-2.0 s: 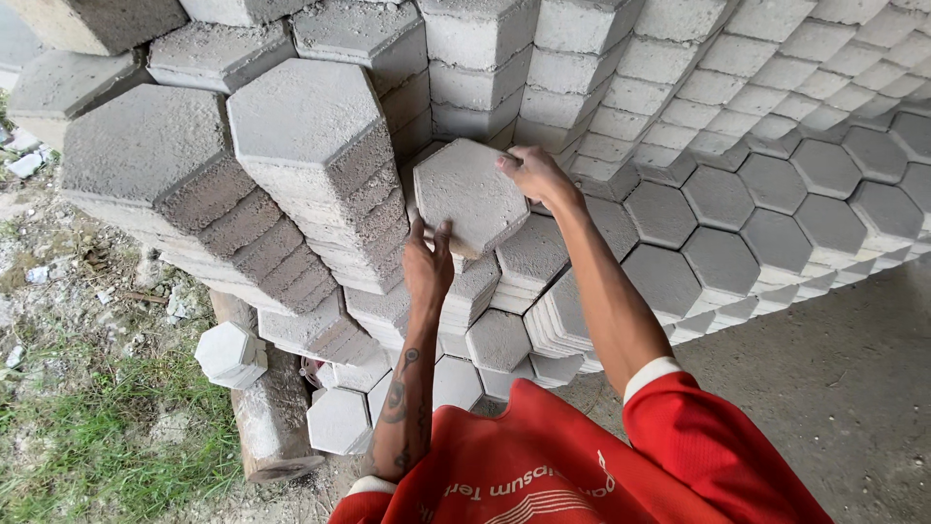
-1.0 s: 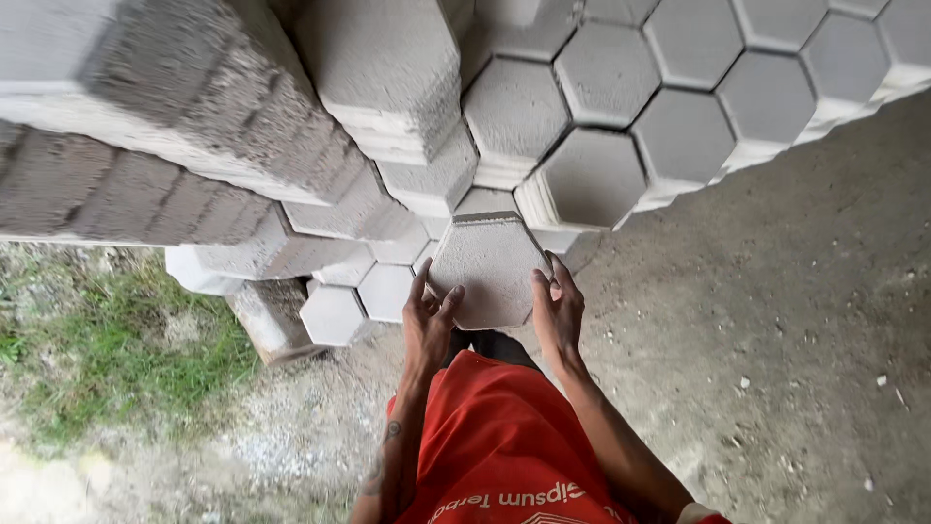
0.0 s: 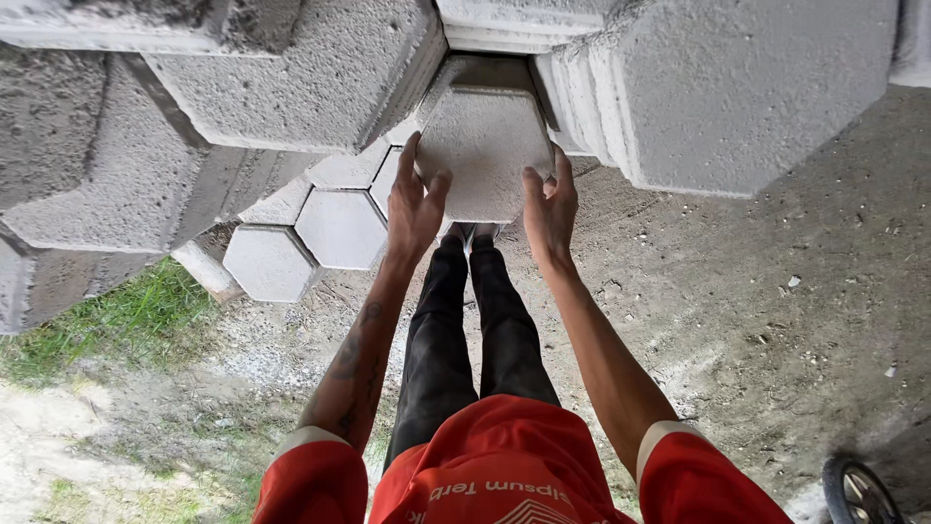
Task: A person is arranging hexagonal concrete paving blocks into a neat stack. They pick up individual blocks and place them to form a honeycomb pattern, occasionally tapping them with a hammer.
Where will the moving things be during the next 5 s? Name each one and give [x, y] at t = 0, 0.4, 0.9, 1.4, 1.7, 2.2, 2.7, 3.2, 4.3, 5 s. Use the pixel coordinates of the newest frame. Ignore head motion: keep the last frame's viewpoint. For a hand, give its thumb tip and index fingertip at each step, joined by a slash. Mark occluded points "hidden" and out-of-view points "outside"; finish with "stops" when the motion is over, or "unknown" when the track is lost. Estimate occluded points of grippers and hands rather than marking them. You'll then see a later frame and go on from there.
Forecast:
hexagonal concrete paving block: [484, 153] [483, 156] [481, 139] [485, 131] stops
hexagonal concrete paving block: hidden hidden hidden hidden hidden hidden hidden hidden outside [324, 348]
left hand: [449, 179]/[418, 133] [466, 217]/[452, 164] [466, 187]/[448, 129] [466, 195]/[453, 133] [457, 221]/[454, 162] [404, 353]/[402, 375] unknown
right hand: [527, 170]/[556, 141] [483, 224]/[497, 177] [490, 192]/[497, 148] [493, 192]/[503, 149] [507, 223]/[512, 168] [513, 349]/[522, 303] unknown

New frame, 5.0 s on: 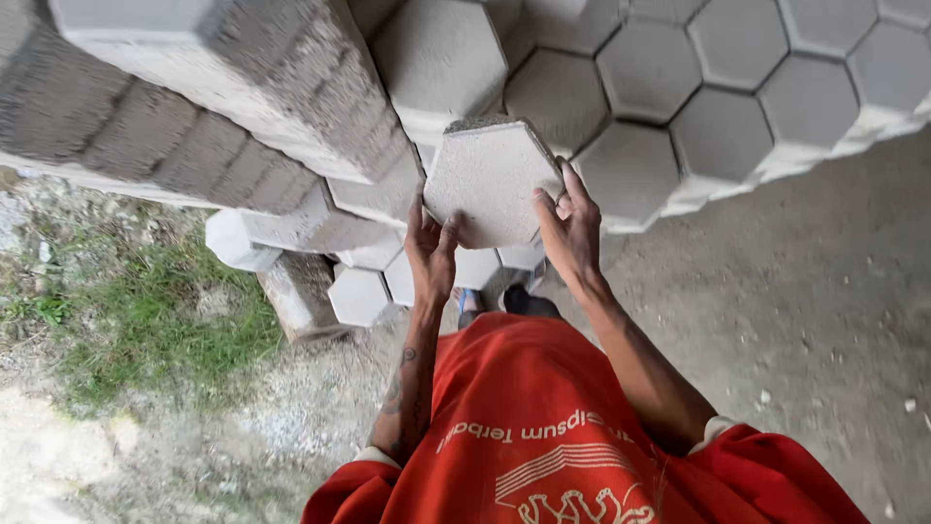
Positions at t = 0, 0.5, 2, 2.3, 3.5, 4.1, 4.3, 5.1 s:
hexagonal concrete paving block: [492, 183] [517, 258] [527, 201] [531, 204] [502, 195] stops
hexagonal concrete paving block: [441, 58] [441, 58] [441, 58] [441, 58] [442, 88] [457, 97] [459, 109] [528, 231]
left hand: [452, 215]/[418, 183] [502, 267]/[481, 242] [508, 241]/[515, 195] [507, 244]/[515, 199] [425, 128]/[397, 130] [435, 132]/[411, 132] [425, 148]/[402, 136] [504, 226]/[489, 211]
right hand: [541, 195]/[559, 164] [545, 257]/[556, 253] [525, 244]/[534, 210] [532, 245]/[540, 216] [476, 142]/[498, 134] [477, 49]/[484, 39] [495, 79]/[506, 55] [565, 234]/[572, 230]

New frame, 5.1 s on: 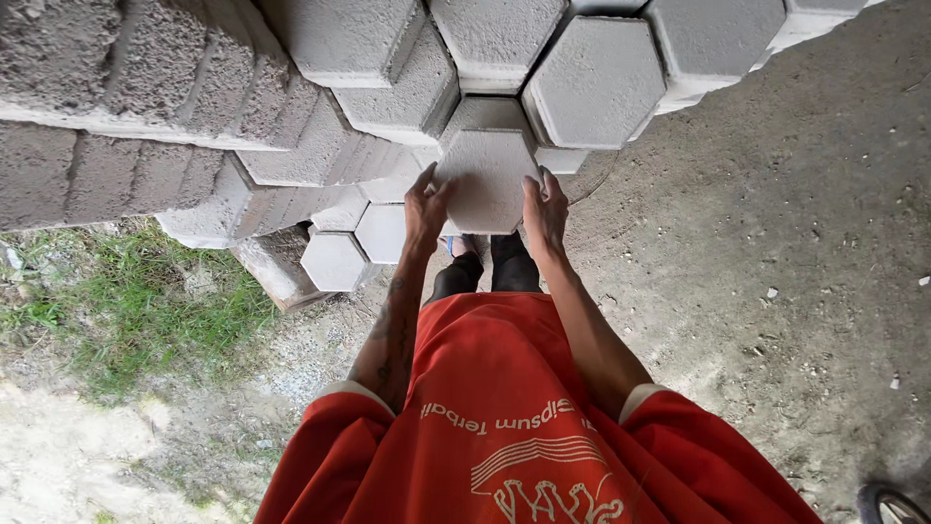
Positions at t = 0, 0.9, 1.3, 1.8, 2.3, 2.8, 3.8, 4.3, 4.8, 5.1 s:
hexagonal concrete paving block: [487, 179] [486, 165] [490, 138] [490, 142] [474, 150] [472, 157] [472, 157] [472, 157] hidden hidden
hexagonal concrete paving block: [346, 32] [346, 32] [346, 32] [346, 32] [346, 32] [346, 32] [389, 77] [478, 179] [487, 167] [489, 172]
left hand: [455, 180]/[437, 162] [467, 218]/[468, 175] [471, 193]/[469, 144] [474, 198]/[470, 150] [469, 199]/[462, 175] [333, 155]/[333, 138] [336, 103]/[322, 97] [436, 176]/[415, 164] [456, 185]/[432, 153] [474, 239]/[474, 196]
right hand: [530, 176]/[541, 167] [497, 215]/[505, 178] [501, 192]/[506, 149] [500, 198]/[508, 157] [475, 101]/[464, 91] outside [427, 33]/[444, 18] [524, 167]/[538, 154] [517, 176]/[542, 155] [487, 247]/[509, 197]

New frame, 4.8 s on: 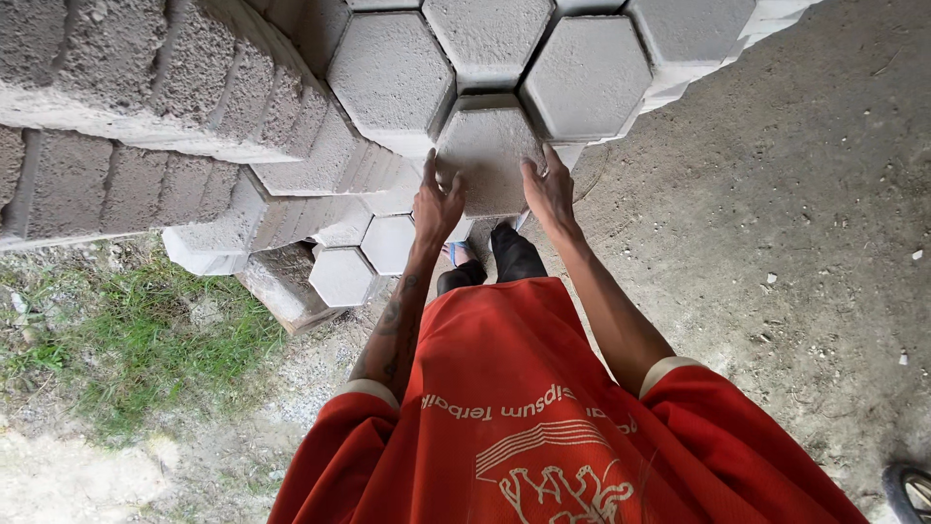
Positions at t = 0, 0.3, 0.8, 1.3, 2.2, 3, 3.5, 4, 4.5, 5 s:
hexagonal concrete paving block: [487, 160] [490, 165] [494, 131] [493, 134] stops
left hand: [459, 177]/[434, 150] [480, 229]/[478, 186] [476, 185]/[478, 141] [477, 189]/[480, 141] [585, 135]/[589, 79] [587, 139]/[588, 90] [467, 267]/[437, 244] [394, 310]/[379, 289] [160, 285]/[120, 248] outside
right hand: [518, 162]/[539, 143] [493, 235]/[511, 184] [510, 187]/[514, 142] [540, 178]/[541, 147] [624, 120]/[607, 86] [631, 121]/[615, 76] [496, 242]/[485, 215] [407, 306]/[398, 288] [313, 214]/[303, 187] outside

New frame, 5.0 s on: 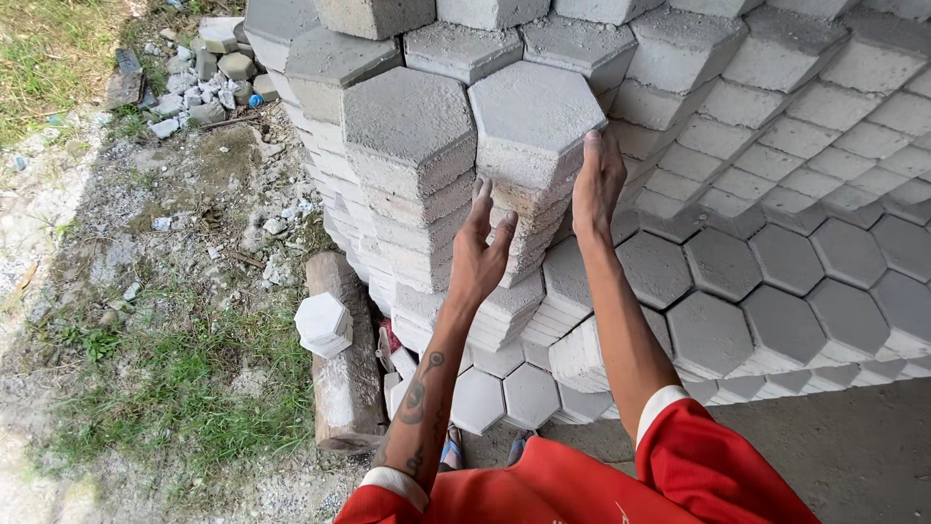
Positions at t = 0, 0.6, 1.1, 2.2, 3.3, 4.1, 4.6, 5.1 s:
hexagonal concrete paving block: [535, 106] [543, 143] [543, 148] [565, 213] [527, 389] [530, 371] [530, 365] [528, 364]
left hand: [516, 213]/[489, 178] [517, 200]/[486, 178] [544, 189]/[503, 184] [520, 217]/[508, 182] [512, 384]/[501, 377] [507, 371]/[506, 373] [507, 373]/[499, 371] [498, 407]/[492, 412]
right hand: [594, 141]/[596, 130] [580, 195]/[587, 181] [619, 134]/[606, 154] [623, 221]/[639, 199] [545, 398]/[553, 404] [546, 391]/[544, 393] [547, 376]/[544, 380] [531, 401]/[532, 407]

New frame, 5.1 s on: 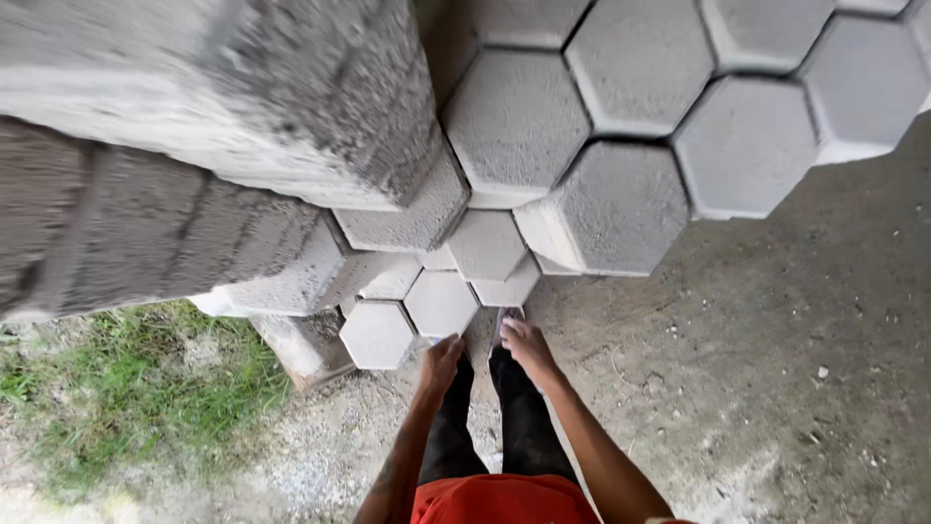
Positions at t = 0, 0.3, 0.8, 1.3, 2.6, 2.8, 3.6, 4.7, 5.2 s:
hexagonal concrete paving block: hidden hidden hidden hidden hidden hidden hidden [502, 376] [508, 335]
left hand: [460, 340]/[457, 338] [439, 354]/[440, 342] [328, 369]/[337, 300] [298, 298]/[219, 199] [39, 312]/[164, 312] [37, 367]/[63, 286] [42, 366]/outside [441, 394]/[407, 346] [479, 350]/[461, 334]
right hand: [498, 324]/[503, 321] [503, 357]/[497, 345] [467, 341]/[474, 302] unknown

